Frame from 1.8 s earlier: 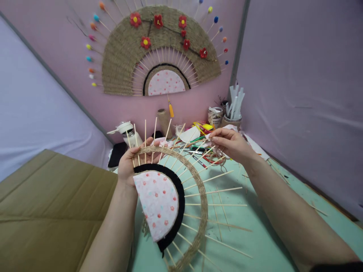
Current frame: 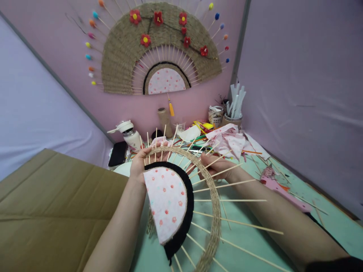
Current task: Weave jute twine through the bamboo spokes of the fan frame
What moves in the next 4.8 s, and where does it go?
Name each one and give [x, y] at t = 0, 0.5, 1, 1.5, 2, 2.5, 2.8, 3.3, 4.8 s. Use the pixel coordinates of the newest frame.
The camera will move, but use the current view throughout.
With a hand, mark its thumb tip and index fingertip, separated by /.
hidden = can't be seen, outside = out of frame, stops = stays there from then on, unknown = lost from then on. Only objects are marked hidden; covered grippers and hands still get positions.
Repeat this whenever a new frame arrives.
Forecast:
bamboo-spoked fan frame with pink dotted center: [185, 196] [192, 162] [195, 159] [178, 150] [171, 148] [170, 147] [166, 145] [164, 143] [158, 140]
strand of jute twine: [207, 166] [211, 153] [215, 148] [213, 148] [219, 144] [224, 143] [223, 143] [211, 149] [218, 145]
left hand: [153, 149]/[158, 143] [150, 144]/[156, 148] [179, 158]/[187, 155] [165, 153]/[168, 146] [158, 151]/[161, 144] [157, 150]/[159, 143] [152, 149]/[155, 142] [152, 147]/[155, 140] [147, 146]/[148, 140]
right hand: [198, 155]/[193, 174] [206, 142]/[199, 149] [209, 137]/[204, 146] [204, 140]/[200, 141] [212, 136]/[209, 135] [223, 125]/[221, 126] [221, 126]/[219, 129] [201, 144]/[195, 139] [215, 132]/[214, 133]

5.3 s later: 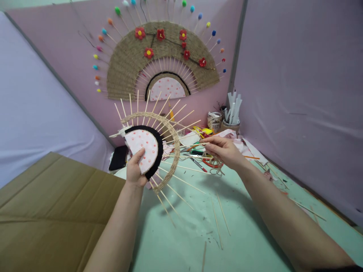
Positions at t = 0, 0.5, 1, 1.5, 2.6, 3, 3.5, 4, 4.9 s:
bamboo-spoked fan frame with pink dotted center: [156, 144] [157, 143] [155, 143] [145, 139] [152, 142] [148, 140] [138, 138] [131, 137] [150, 142]
strand of jute twine: [212, 154] [203, 160] [204, 160] [210, 157] [208, 181] [210, 181] [210, 175] [207, 175] [196, 182]
left hand: [145, 150]/[147, 143] [147, 150]/[150, 143] [144, 149]/[147, 143] [136, 147]/[135, 140] [143, 149]/[146, 144] [140, 149]/[142, 144] [131, 148]/[130, 143] [126, 148]/[126, 142] [146, 151]/[150, 146]
right hand: [206, 145]/[200, 142] [195, 155]/[187, 148] [195, 156]/[186, 152] [201, 151]/[197, 151] [185, 169]/[181, 172] [187, 167]/[184, 169] [193, 162]/[188, 161] [193, 164]/[189, 166] [177, 181]/[172, 182]

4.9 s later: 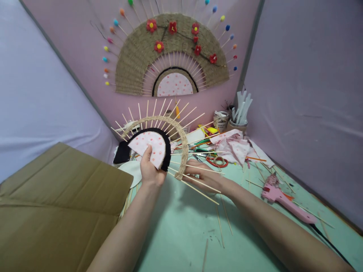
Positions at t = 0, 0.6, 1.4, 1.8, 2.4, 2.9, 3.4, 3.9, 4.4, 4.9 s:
bamboo-spoked fan frame with pink dotted center: [157, 137] [160, 137] [156, 140] [146, 131] [122, 127] [116, 127] [134, 134] [137, 133] [136, 132] [134, 131]
strand of jute twine: [202, 180] [205, 185] [207, 186] [206, 186] [210, 170] [211, 172] [184, 172] [187, 168] [211, 169] [217, 172]
left hand: [152, 146]/[156, 142] [177, 156]/[175, 140] [191, 165]/[194, 150] [176, 159]/[183, 144] [160, 152]/[164, 137] [158, 150]/[161, 135] [173, 152]/[177, 137] [173, 147]/[176, 140] [173, 147]/[176, 141] [170, 146]/[174, 141]
right hand: [183, 178]/[178, 178] [193, 157]/[187, 154] [189, 165]/[182, 161] [186, 165]/[179, 168] [202, 158]/[201, 159] [206, 161]/[207, 166] [183, 184]/[182, 191] [190, 181]/[193, 189] [206, 159]/[209, 166] [213, 150]/[213, 155]

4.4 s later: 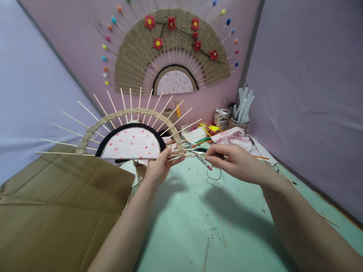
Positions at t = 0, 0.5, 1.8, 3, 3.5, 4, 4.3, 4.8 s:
bamboo-spoked fan frame with pink dotted center: [135, 131] [133, 130] [120, 124] [157, 134] [156, 132] [156, 132] [154, 132] [153, 132]
strand of jute twine: [211, 168] [217, 170] [209, 168] [216, 177] [217, 178] [218, 178] [216, 175] [218, 174]
left hand: [173, 146]/[176, 139] [169, 145]/[173, 139] [161, 144]/[166, 140] [185, 157]/[193, 156] [186, 159]/[193, 156] [183, 158]/[191, 154] [181, 157]/[188, 152] [180, 157]/[185, 151]
right hand: [206, 158]/[210, 164] [213, 148]/[214, 154] [211, 153]/[203, 152] [195, 155]/[192, 158] [194, 157]/[192, 161] [193, 153]/[193, 159] [195, 151]/[196, 156] [198, 151]/[199, 155]

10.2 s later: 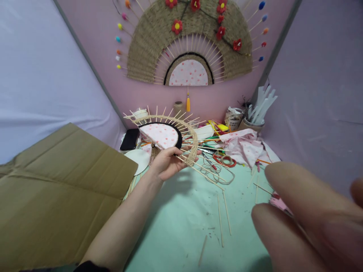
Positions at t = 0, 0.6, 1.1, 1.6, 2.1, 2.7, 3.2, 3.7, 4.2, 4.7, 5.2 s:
bamboo-spoked fan frame with pink dotted center: [167, 130] [167, 129] [153, 118] [156, 117] [152, 114] [181, 124] [176, 122] [174, 118] [170, 117] [176, 122] [182, 125]
strand of jute twine: [219, 174] [219, 174] [219, 174] [212, 175] [239, 160] [225, 162] [230, 163] [242, 160] [243, 156] [224, 156] [225, 165]
left hand: [183, 154]/[190, 147] [182, 153]/[190, 146] [163, 146]/[178, 134] [163, 150]/[179, 140] [158, 152]/[175, 141] [170, 167]/[191, 142] [163, 162]/[185, 128] [159, 159]/[181, 128] [158, 154]/[180, 128] [156, 161]/[185, 136] [161, 167]/[190, 139]

